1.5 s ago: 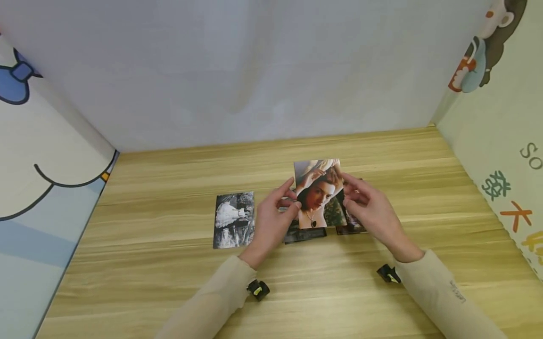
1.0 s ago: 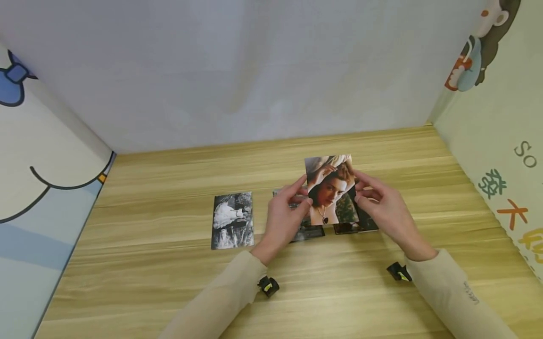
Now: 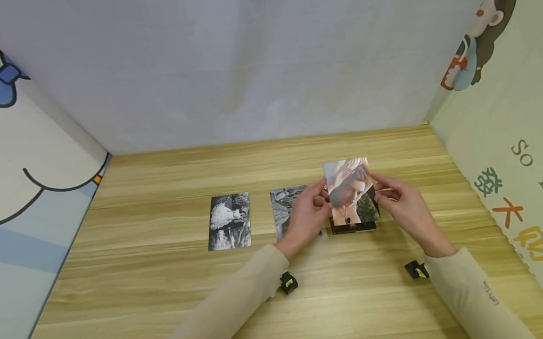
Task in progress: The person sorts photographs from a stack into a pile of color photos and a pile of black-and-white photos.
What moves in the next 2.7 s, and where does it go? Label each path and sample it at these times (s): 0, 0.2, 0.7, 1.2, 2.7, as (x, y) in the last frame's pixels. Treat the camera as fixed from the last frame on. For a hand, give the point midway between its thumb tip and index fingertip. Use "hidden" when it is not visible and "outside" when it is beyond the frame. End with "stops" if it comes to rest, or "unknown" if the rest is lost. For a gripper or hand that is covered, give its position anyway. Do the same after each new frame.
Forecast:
color photo of a woman with a necklace: (350, 192) (351, 193) (349, 198) (349, 203) (348, 205)
right hand: (363, 184) (364, 186) (361, 191) (358, 195) (356, 188)

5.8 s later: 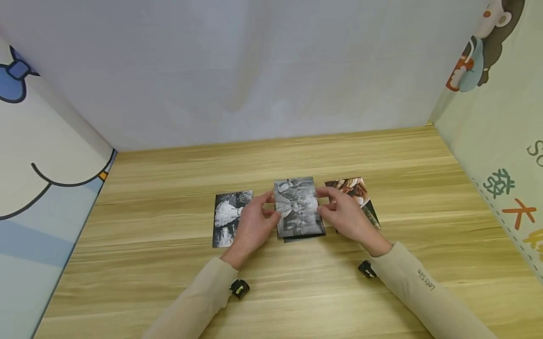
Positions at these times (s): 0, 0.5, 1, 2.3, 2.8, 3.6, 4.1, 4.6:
black-and-white group photo: (298, 206) (300, 204) (293, 195) (272, 189) (259, 189) (241, 189) (233, 191) (226, 194)
left hand: (273, 200) (274, 198) (269, 188) (249, 184) (237, 184) (219, 184) (212, 187) (208, 189)
right hand: (311, 198) (313, 193) (306, 185) (289, 179) (276, 179) (259, 178) (250, 180) (245, 183)

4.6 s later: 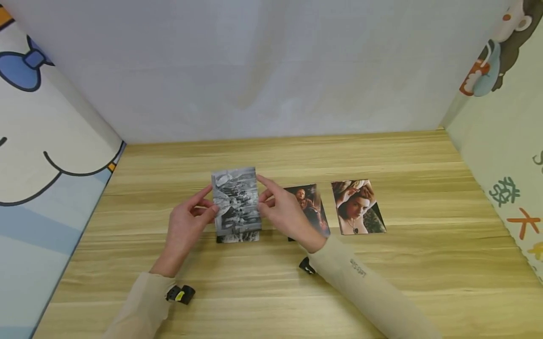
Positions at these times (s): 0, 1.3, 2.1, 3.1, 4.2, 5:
black-and-white group photo: (236, 201) (238, 211) stops
left hand: (216, 194) (218, 204) (220, 205) (220, 205) (240, 196) (273, 202)
right hand: (254, 188) (254, 198) (255, 200) (255, 200) (284, 190) (317, 196)

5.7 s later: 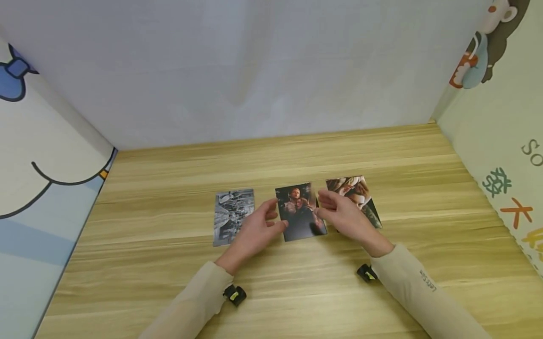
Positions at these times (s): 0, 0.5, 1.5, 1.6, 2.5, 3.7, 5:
dark color photo of two people: (300, 211) (300, 211) (298, 209) (298, 209) (302, 203) (318, 191) (348, 188)
left hand: (278, 207) (281, 208) (277, 206) (276, 206) (274, 200) (291, 190) (318, 188)
right hand: (312, 198) (311, 200) (312, 199) (312, 198) (318, 193) (333, 184) (362, 181)

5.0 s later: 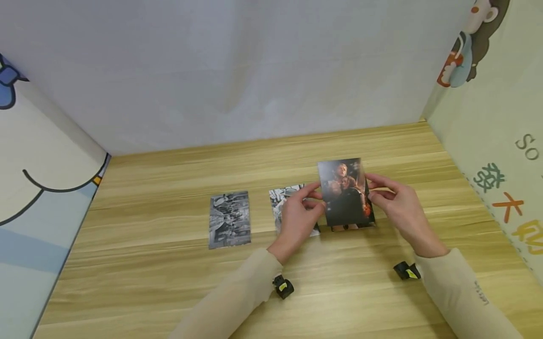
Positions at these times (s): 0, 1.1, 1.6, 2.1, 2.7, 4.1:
dark color photo of two people: (346, 191) (350, 194) (348, 198) stops
left hand: (316, 193) (324, 194) (323, 197) (323, 200) (323, 202) (314, 197)

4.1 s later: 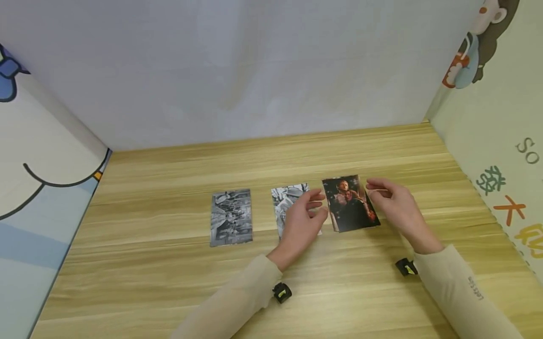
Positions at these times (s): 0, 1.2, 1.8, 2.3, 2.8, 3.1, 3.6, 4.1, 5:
black-and-white photo of a man in a hat: (295, 211) (295, 211) (295, 211) (295, 211) (296, 211) (296, 209) (296, 211) (293, 204) (286, 200)
left hand: (317, 197) (274, 193) (272, 199) (273, 204) (275, 204) (274, 203) (270, 200) (267, 198) (261, 197)
right hand: (359, 184) (328, 190) (313, 197) (309, 200) (307, 202) (309, 199) (309, 199) (308, 195) (302, 192)

